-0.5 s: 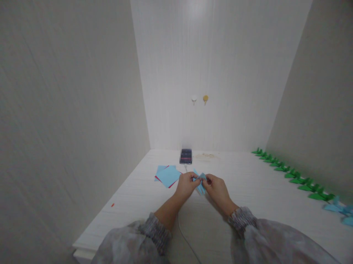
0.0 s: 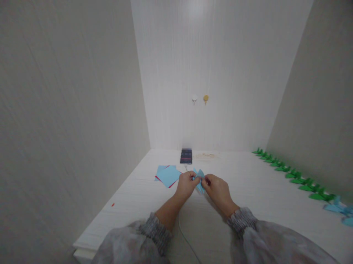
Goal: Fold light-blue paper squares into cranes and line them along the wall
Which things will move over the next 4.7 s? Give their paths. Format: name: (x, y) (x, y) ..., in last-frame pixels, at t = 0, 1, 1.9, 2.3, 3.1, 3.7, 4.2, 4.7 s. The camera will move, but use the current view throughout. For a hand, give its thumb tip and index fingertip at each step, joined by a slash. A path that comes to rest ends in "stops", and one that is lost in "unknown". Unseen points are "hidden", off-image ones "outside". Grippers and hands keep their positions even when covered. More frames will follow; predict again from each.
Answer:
partly folded light-blue paper crane: (200, 180) (196, 175) (200, 188) stops
left hand: (199, 177)/(198, 181) (199, 174)/(198, 176) (206, 190)/(205, 188) (207, 193)/(207, 190) (206, 191)/(203, 193) stops
right hand: (204, 179)/(205, 183) (200, 183)/(197, 177) (203, 180)/(200, 184) (204, 180)/(202, 184) (204, 180)/(201, 181) stops

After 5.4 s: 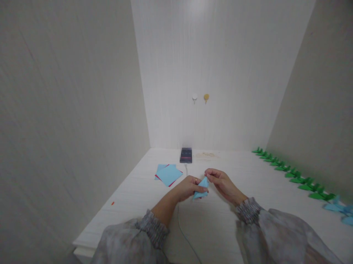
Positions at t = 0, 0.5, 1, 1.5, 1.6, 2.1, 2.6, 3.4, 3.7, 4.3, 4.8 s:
partly folded light-blue paper crane: (202, 188) (203, 188) (202, 188) (202, 188) (202, 187) (202, 187) (203, 185) (205, 185) (205, 185) (201, 181) (201, 178)
left hand: (208, 191)/(206, 193) (208, 192)/(207, 194) (208, 190)/(207, 191) (209, 189)/(205, 192) (209, 189)/(205, 191) (209, 188)/(205, 187) (210, 187)/(201, 176) (213, 185)/(203, 177) (212, 187)/(203, 177) (206, 179)/(202, 175) (202, 174)/(201, 172)
right hand: (207, 176)/(206, 177) (208, 176)/(207, 178) (205, 175)/(205, 181) (205, 176)/(206, 182) (205, 175)/(207, 181) (205, 174)/(207, 180) (207, 172)/(207, 177) (208, 171)/(209, 171) (208, 171)/(210, 169) (209, 169)/(207, 172) (204, 174)/(204, 181)

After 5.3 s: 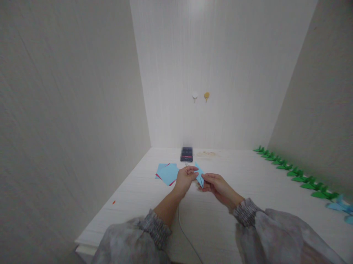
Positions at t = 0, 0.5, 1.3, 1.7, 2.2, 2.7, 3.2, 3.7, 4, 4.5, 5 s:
partly folded light-blue paper crane: (200, 177) (199, 176) (195, 171) (195, 171) (195, 171) (195, 171) (188, 168) (198, 173) stops
left hand: (200, 174)/(198, 170) (200, 174)/(198, 170) (195, 169)/(192, 165) (198, 169)/(194, 166) (197, 169)/(190, 164) (196, 168)/(189, 165) (189, 164)/(183, 162) (200, 171)/(194, 167) (193, 166)/(185, 163) (190, 164)/(186, 162) (190, 162)/(188, 162)
right hand: (203, 175)/(200, 181) (201, 177)/(201, 185) (198, 179)/(200, 186) (200, 175)/(200, 182) (198, 178)/(201, 183) (198, 178)/(202, 183) (200, 179)/(203, 183) (199, 179)/(200, 186) (197, 182)/(199, 187) (198, 182)/(200, 188) (200, 183)/(202, 187)

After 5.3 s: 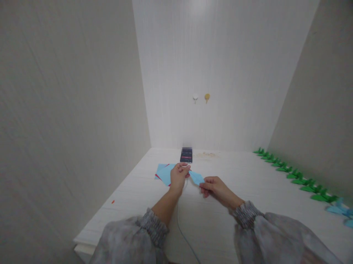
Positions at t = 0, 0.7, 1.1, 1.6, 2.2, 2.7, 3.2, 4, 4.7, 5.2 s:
partly folded light-blue paper crane: (197, 178) (202, 182) (203, 184) (202, 181) (201, 183) (200, 182) (200, 182) (201, 181) (203, 177) (203, 177)
left hand: (190, 166)/(188, 165) (199, 174)/(195, 169) (202, 183)/(199, 178) (201, 181)/(198, 176) (202, 183)/(198, 176) (203, 182)/(198, 175) (202, 183)/(198, 176) (202, 183)/(198, 174) (203, 181)/(199, 172) (203, 181)/(199, 171)
right hand: (200, 184)/(201, 189) (202, 181)/(205, 186) (204, 183)/(203, 183) (203, 187)/(201, 184) (203, 188)/(203, 187) (203, 187)/(204, 186) (203, 188)/(204, 186) (204, 183)/(205, 185) (207, 178)/(207, 179) (206, 176)/(208, 178)

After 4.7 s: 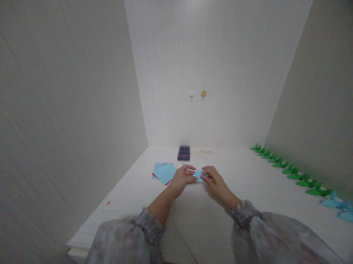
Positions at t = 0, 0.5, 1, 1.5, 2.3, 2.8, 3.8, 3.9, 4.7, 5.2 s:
right hand: (202, 176)/(203, 177) (201, 174)/(204, 176) (201, 175)/(204, 176) (203, 175)/(204, 173) (205, 172)/(206, 168) (202, 177)/(203, 170) stops

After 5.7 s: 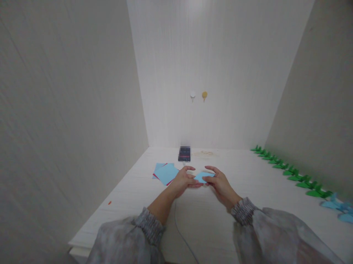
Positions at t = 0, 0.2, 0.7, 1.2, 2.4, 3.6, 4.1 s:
left hand: (199, 182)/(194, 170) (200, 181)/(195, 170) (200, 181)/(197, 174) (200, 178)/(197, 174) (199, 178)/(197, 172) (200, 177)/(197, 177) (199, 178)/(197, 175)
right hand: (204, 177)/(206, 167) (204, 177)/(206, 167) (201, 178)/(201, 172) (200, 178)/(200, 174) (201, 178)/(200, 174) (200, 179)/(201, 178) (202, 179)/(201, 177)

